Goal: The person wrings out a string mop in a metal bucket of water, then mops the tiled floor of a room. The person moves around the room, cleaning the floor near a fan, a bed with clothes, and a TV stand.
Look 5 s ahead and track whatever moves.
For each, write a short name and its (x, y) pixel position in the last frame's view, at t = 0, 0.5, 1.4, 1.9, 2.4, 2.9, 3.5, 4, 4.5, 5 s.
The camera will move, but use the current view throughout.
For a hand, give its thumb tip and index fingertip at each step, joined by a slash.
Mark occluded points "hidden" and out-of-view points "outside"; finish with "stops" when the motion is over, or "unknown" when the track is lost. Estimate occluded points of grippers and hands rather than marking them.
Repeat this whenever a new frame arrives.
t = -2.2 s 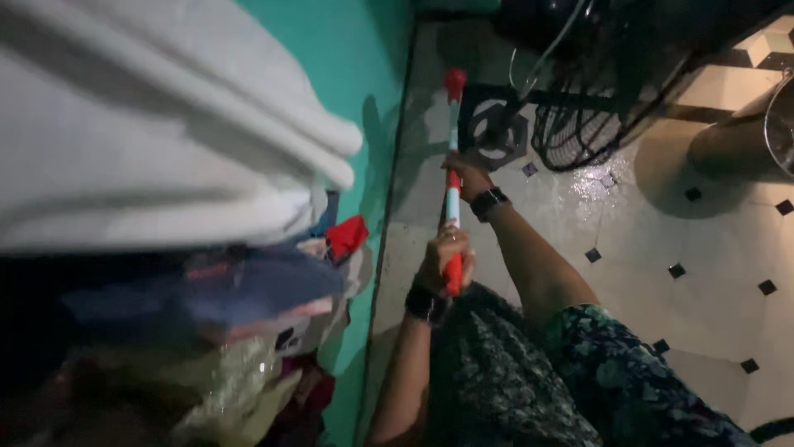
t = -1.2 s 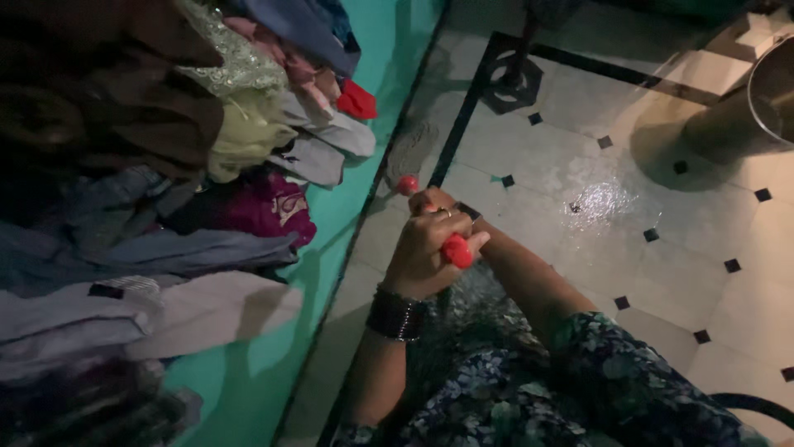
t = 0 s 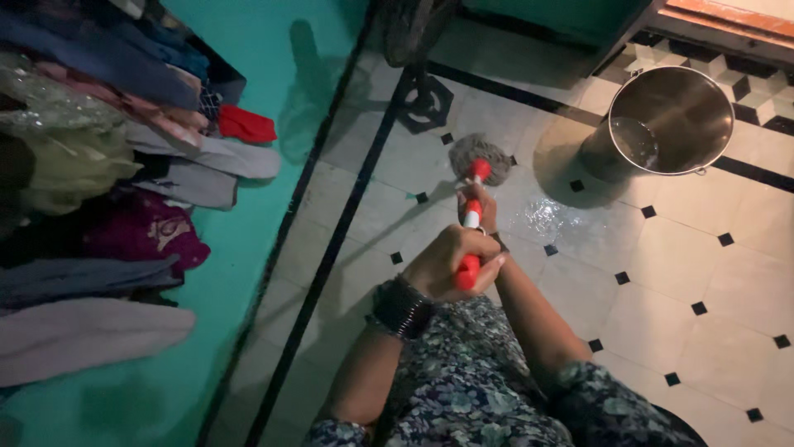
red and white string mop: (474, 206) (497, 247) (554, 175) (541, 2) outside outside outside outside (585, 35) (571, 31)
left hand: (500, 259)/(484, 265) (547, 321)/(532, 316) (642, 223)/(623, 230) outside outside outside outside outside outside (652, 9)/(624, 18)
right hand: (459, 194)/(466, 193) (471, 245)/(478, 230) (522, 172)/(519, 170) (498, 43)/(498, 39) (536, 2)/outside (527, 23)/(525, 16) (467, 17)/(465, 14) (506, 39)/(508, 32) (555, 78)/(559, 68) (518, 70)/(520, 62)

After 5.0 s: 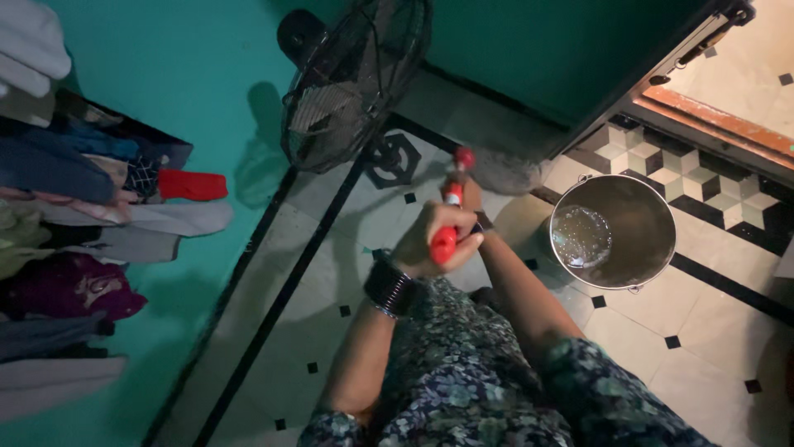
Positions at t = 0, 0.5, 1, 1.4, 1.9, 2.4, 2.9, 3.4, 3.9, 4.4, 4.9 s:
red and white string mop: (455, 191) (433, 204) (507, 168) (488, 166) (444, 235) (377, 303) outside outside (240, 303) (214, 327) outside
left hand: (481, 237)/(455, 239) (468, 194)/(453, 201) (502, 210)/(506, 196) (470, 175)/(458, 180) (476, 252)/(449, 252) (391, 393)/(371, 393) outside outside (230, 369)/(220, 370) (167, 394)/(162, 395) outside
right hand: (430, 193)/(435, 183) (423, 205)/(425, 197) (493, 168)/(500, 165) (477, 173)/(487, 167) (443, 237)/(448, 224) (382, 286)/(375, 279) outside/(237, 444) (247, 425)/(234, 413) (267, 286)/(258, 270) (253, 312)/(243, 297) outside

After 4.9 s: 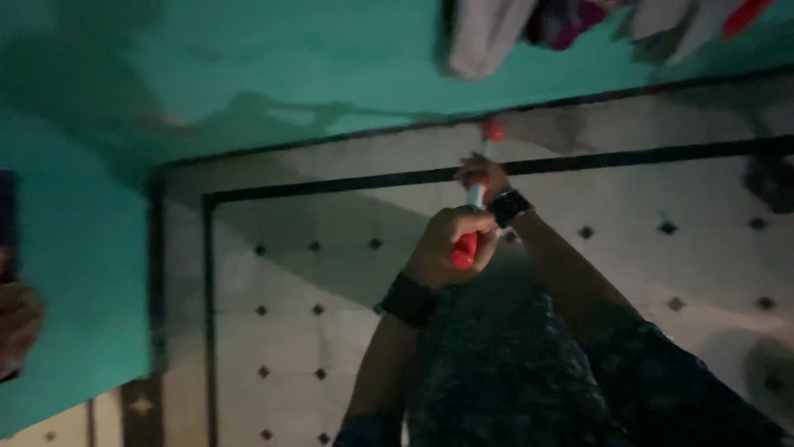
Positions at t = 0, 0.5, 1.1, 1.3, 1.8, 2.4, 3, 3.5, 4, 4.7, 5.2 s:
red and white string mop: (479, 181) (327, 277) (481, 335) (573, 398) (599, 436) (372, 338) (164, 399) (163, 440) (239, 368) (522, 426) (487, 424)
left hand: (498, 234)/(493, 239) (378, 301)/(372, 300) outside outside outside (338, 414)/(327, 414) outside outside outside outside outside
right hand: (463, 182)/(461, 179) (334, 270)/(336, 268) (473, 299)/(479, 294) (557, 357)/(565, 351) (590, 394)/(602, 382) (388, 300)/(386, 295) (189, 369)/(182, 365) (227, 402)/(222, 398) (283, 329)/(281, 323) (523, 393)/(528, 381) (492, 379)/(498, 373)

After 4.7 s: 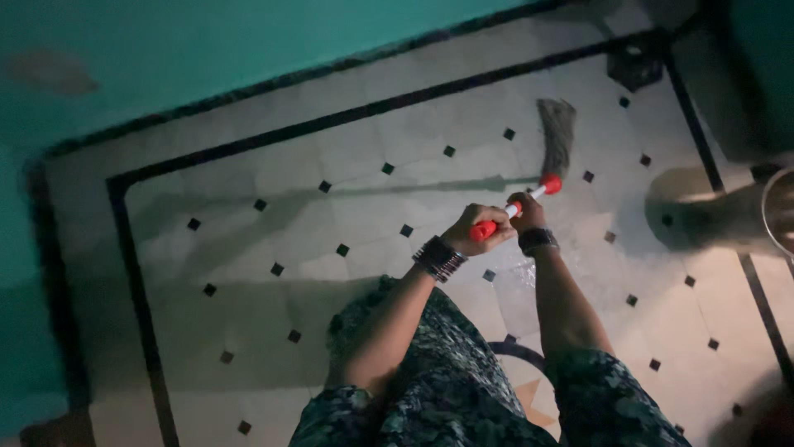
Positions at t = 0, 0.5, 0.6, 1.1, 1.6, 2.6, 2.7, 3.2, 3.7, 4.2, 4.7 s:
red and white string mop: (516, 207) (489, 210) (459, 201) (208, 279) (88, 443) (531, 294) (542, 302) (429, 342) outside outside (428, 349)
left hand: (511, 232)/(502, 231) (483, 237)/(471, 237) (453, 234)/(441, 235) (199, 317)/(190, 331) (165, 357)/(155, 369) (555, 342)/(544, 337) (554, 346)/(545, 340) (419, 412)/(416, 404) outside outside (501, 427)/(494, 420)
right hand: (505, 209)/(507, 195) (476, 204)/(480, 198) (449, 196)/(452, 188) (238, 276)/(238, 272) (147, 375)/(122, 403) (514, 271)/(514, 266) (527, 282)/(529, 273) (411, 312)/(415, 299) outside outside (424, 330)/(422, 315)

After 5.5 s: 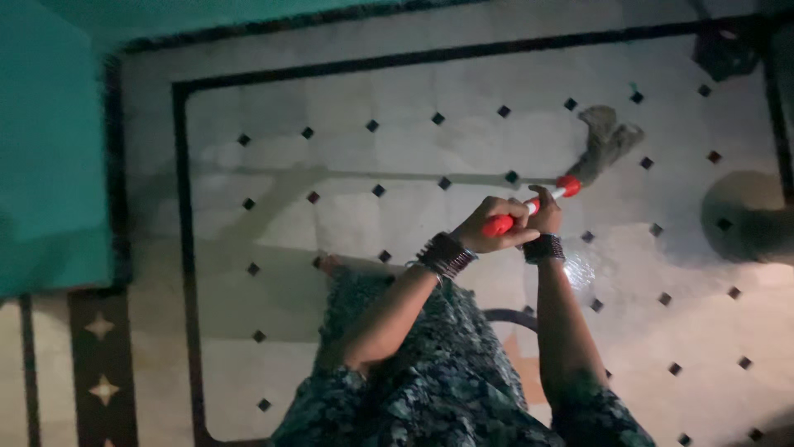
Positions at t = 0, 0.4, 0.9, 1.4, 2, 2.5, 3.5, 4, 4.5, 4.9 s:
red and white string mop: (536, 204) (373, 128) (104, 146) (27, 227) outside (25, 68) (11, 37) outside outside outside
left hand: (534, 235)/(512, 230) (342, 156)/(327, 156) (80, 158)/(77, 163) (5, 199)/(7, 206) outside (4, 61)/outside (46, 56)/(47, 59) outside outside outside
right hand: (517, 200)/(530, 189) (383, 128)/(388, 126) (138, 169)/(127, 150) (99, 242)/(86, 234) (14, 179)/(6, 169) (68, 92)/(71, 83) (28, 52)/(39, 56) (6, 71)/(25, 75) outside (10, 129)/(14, 125)

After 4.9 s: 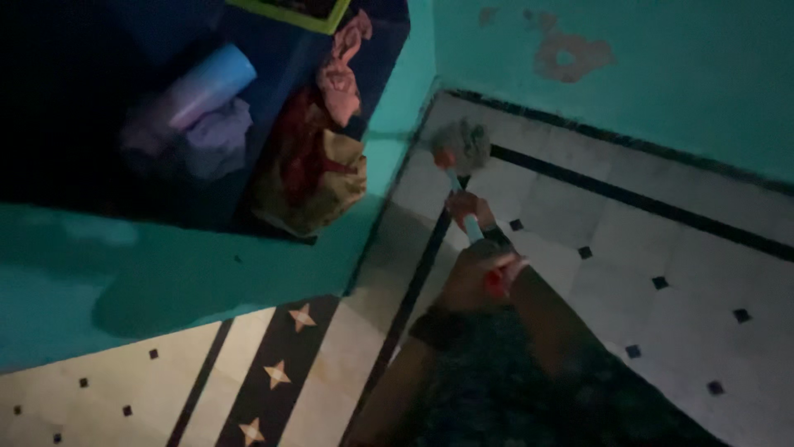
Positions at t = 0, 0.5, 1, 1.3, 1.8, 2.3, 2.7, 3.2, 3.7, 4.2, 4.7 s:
red and white string mop: (465, 211) (446, 115) (446, 133) (478, 175) (524, 190) (506, 137) (500, 166) (475, 211) (419, 271) (498, 416) outside
left hand: (517, 263)/(514, 259) (478, 126)/(473, 133) (473, 146)/(470, 151) (527, 181)/(525, 175) (600, 224)/(590, 228) (550, 169)/(540, 167) (546, 198)/(537, 202) (521, 261)/(517, 257) (472, 321)/(469, 316) (593, 414)/(561, 407) outside
right hand: (445, 199)/(444, 192) (435, 131)/(436, 128) (428, 130)/(427, 132) (463, 186)/(464, 176) (498, 196)/(498, 180) (488, 158)/(487, 132) (485, 162)/(479, 155) (455, 215)/(450, 203) (418, 258)/(407, 256) (575, 386)/(568, 393) (638, 439)/(640, 417)

